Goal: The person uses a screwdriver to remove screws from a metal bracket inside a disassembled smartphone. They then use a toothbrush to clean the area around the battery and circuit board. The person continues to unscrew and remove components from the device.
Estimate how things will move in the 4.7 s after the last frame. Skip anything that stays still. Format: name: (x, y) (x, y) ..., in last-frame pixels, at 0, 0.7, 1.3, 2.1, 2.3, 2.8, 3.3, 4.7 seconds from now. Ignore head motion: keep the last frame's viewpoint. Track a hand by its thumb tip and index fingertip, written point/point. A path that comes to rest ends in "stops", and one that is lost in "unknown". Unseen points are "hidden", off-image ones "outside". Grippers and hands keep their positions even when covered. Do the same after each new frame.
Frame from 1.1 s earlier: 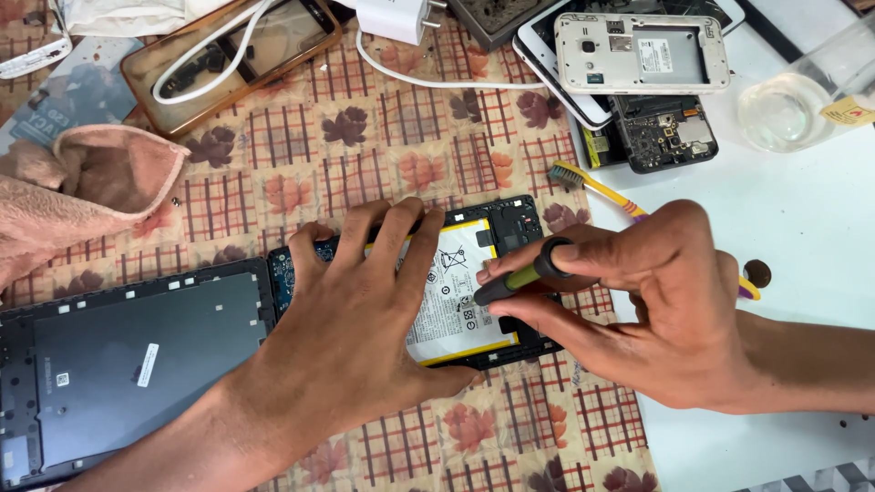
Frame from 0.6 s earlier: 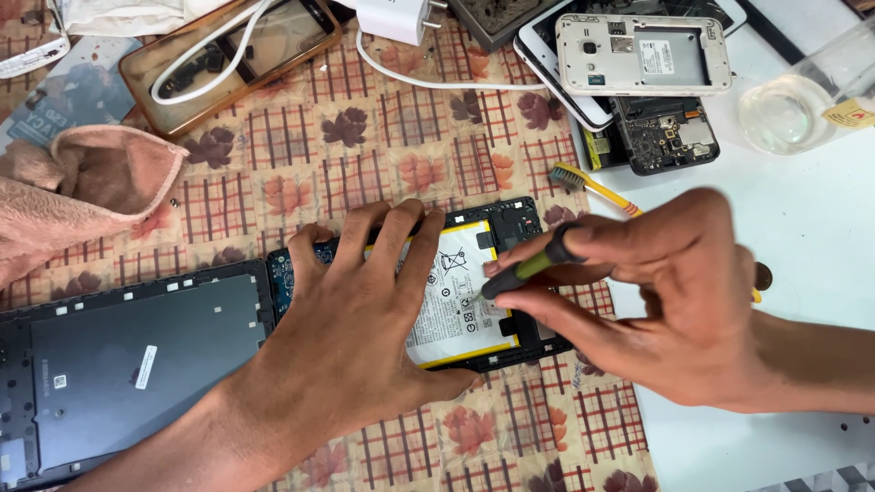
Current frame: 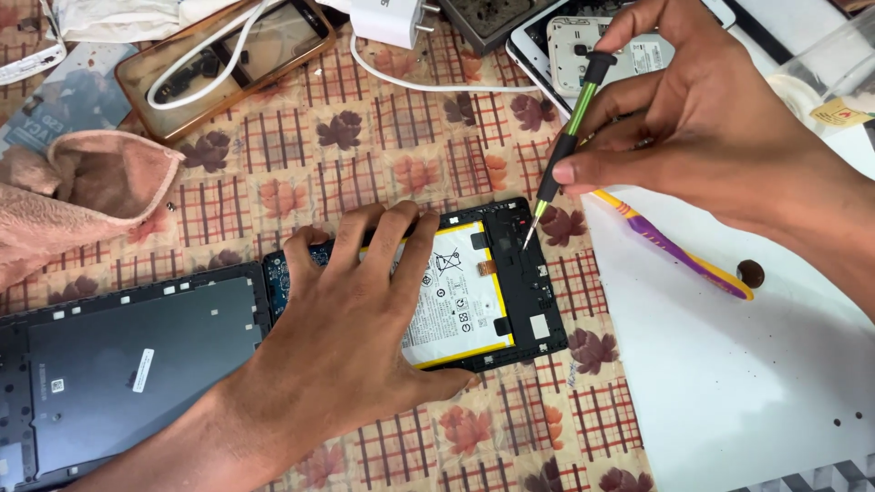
green and black precision screwdriver: (566, 142) (578, 132) (574, 136) (571, 155) (563, 177) (549, 216) (554, 193) (571, 171)
right hand: (572, 174)/(601, 51) (581, 162)/(617, 47) (581, 163)/(610, 52) (584, 191)/(630, 90) (573, 203)/(621, 127) (562, 235)/(613, 176) (566, 224)/(626, 171) (574, 217)/(631, 142)

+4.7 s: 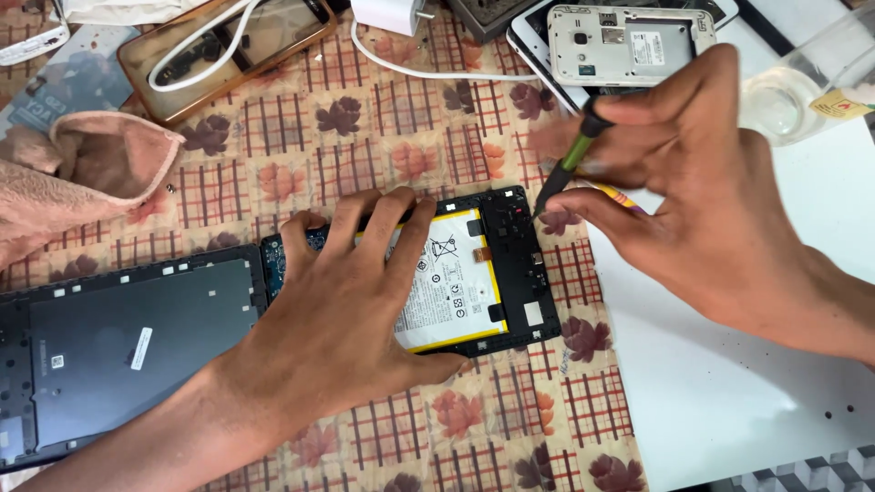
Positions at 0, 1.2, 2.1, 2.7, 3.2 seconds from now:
green and black precision screwdriver: (570, 161) (511, 264) (578, 150) (574, 165) (567, 168)
right hand: (572, 208)/(630, 133) (517, 293)/(574, 224) (593, 183)/(625, 75) (582, 192)/(615, 79) (578, 193)/(608, 85)

